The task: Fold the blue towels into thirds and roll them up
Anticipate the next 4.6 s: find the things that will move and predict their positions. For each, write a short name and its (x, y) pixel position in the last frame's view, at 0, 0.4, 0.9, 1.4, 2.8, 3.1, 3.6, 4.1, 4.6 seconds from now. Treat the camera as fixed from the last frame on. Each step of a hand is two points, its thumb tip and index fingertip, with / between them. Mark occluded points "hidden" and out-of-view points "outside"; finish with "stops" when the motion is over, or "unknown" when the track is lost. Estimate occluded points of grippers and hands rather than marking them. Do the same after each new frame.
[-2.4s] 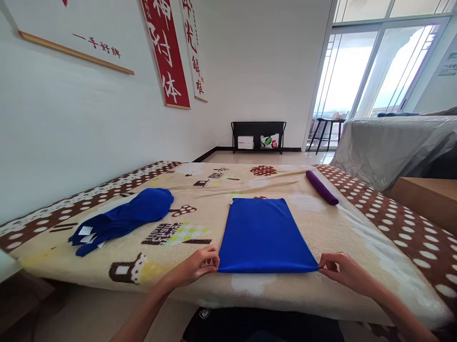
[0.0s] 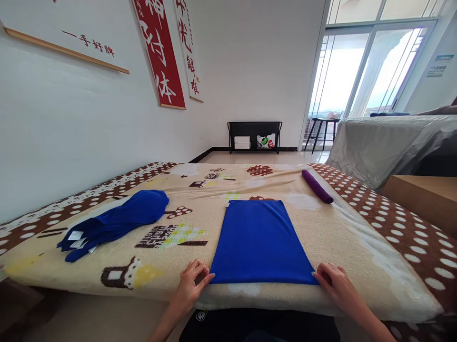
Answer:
left hand: (215, 273)/(208, 282) (222, 253)/(226, 253) (250, 259)/(250, 242) (219, 263)/(225, 249) (247, 246)/(248, 230) (242, 250)/(240, 234) (254, 222)/(252, 212) (250, 214)/(248, 206) (239, 207)/(234, 202)
right hand: (313, 274)/(321, 284) (291, 246)/(290, 244) (267, 261)/(266, 244) (301, 269)/(298, 257) (279, 245)/(275, 234) (277, 253)/(277, 235) (262, 223)/(263, 213) (259, 214)/(261, 206) (274, 210)/(278, 203)

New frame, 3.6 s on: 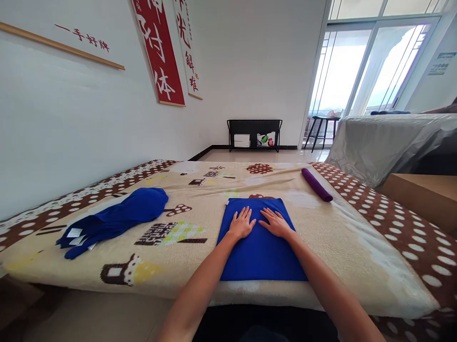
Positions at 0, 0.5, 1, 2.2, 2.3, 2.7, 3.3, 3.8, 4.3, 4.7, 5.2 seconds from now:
left hand: (254, 220)/(252, 210) (250, 211)/(247, 204) (239, 205)/(233, 199) (254, 206)/(252, 199) (259, 209)/(259, 202) (260, 235)/(261, 222) (235, 282)/(243, 260) (205, 281)/(218, 272) (206, 272)/(211, 273) (208, 269)/(212, 264) (220, 269)/(222, 271)
right hand: (261, 221)/(262, 211) (258, 212)/(261, 204) (273, 207)/(277, 201) (264, 206)/(266, 199) (261, 209)/(259, 202) (264, 225)/(262, 214) (296, 285)/(285, 263) (313, 286)/(303, 273) (311, 268)/(309, 271) (309, 265)/(307, 257) (296, 272)/(294, 271)

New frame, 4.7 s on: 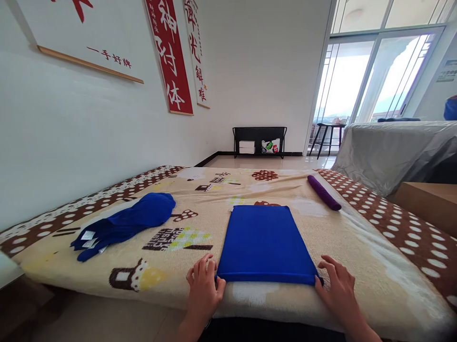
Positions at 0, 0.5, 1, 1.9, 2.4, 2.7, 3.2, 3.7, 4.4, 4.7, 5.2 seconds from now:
left hand: (215, 276)/(219, 272) (227, 278)/(229, 279) (233, 283)/(242, 277) (215, 289)/(226, 274) (216, 276)/(221, 274) (218, 268)/(222, 269) (249, 269)/(260, 261) (257, 265)/(259, 266) (241, 265)/(244, 265) (223, 263)/(227, 260) (221, 268)/(222, 270)
right hand: (319, 278)/(317, 269) (307, 285)/(303, 283) (292, 291)/(275, 278) (318, 298)/(311, 278) (323, 285)/(315, 277) (320, 271)/(315, 271) (296, 268)/(287, 262) (280, 265)/(279, 266) (299, 265)/(296, 267) (309, 265)/(302, 261) (306, 267)/(310, 269)

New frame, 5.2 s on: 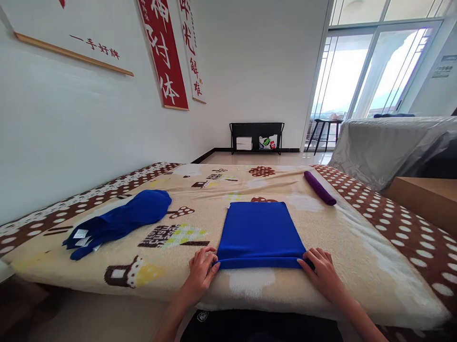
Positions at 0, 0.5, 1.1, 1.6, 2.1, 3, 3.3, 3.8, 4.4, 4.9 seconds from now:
left hand: (217, 263)/(218, 266) (253, 272)/(264, 263) (258, 276)/(264, 257) (233, 260)/(236, 246) (239, 258)/(241, 243) (219, 257)/(223, 253) (218, 264)/(229, 258) (216, 262)/(225, 257) (225, 267)/(238, 253) (238, 263)/(242, 249)
right hand: (301, 261)/(304, 263) (273, 269)/(264, 263) (277, 270)/(268, 256) (290, 262)/(291, 248) (288, 259)/(287, 243) (303, 256)/(307, 258) (309, 264)/(299, 258) (309, 263)/(303, 260) (300, 264)/(285, 252) (289, 263)/(283, 248)

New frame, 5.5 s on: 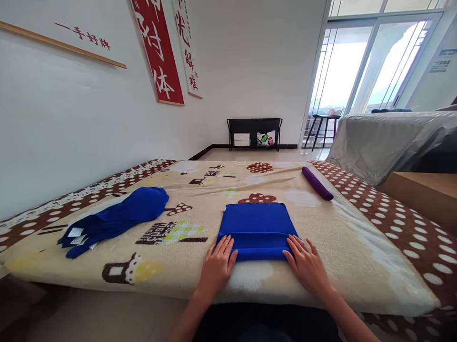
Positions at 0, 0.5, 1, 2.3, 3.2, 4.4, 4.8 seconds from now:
left hand: (236, 254)/(237, 240) (254, 254)/(255, 241) (256, 256)/(258, 245) (224, 228)/(219, 234) (219, 227)/(219, 227) (218, 268)/(232, 255) (214, 262)/(227, 249)
right hand: (286, 253)/(285, 240) (274, 255)/(273, 243) (271, 256)/(266, 246) (289, 224)/(291, 229) (295, 224)/(295, 226) (302, 261)/(289, 250) (302, 255)/(289, 247)

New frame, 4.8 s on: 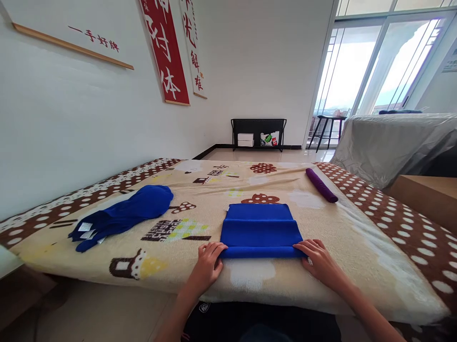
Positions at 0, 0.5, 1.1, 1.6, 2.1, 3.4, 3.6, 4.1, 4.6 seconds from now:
left hand: (217, 260)/(230, 248) (217, 258)/(225, 253) (255, 264)/(265, 247) (221, 261)/(234, 248) (222, 253)/(230, 252) (236, 246)/(238, 237) (221, 246)/(225, 238) (229, 220)/(226, 220) (229, 213)/(228, 214)
right hand: (306, 257)/(293, 248) (310, 259)/(303, 259) (275, 262)/(261, 248) (307, 259)/(295, 245) (306, 254)/(300, 253) (292, 245)/(289, 237) (304, 242)/(299, 240) (285, 217)/(288, 219) (289, 211)/(290, 213)

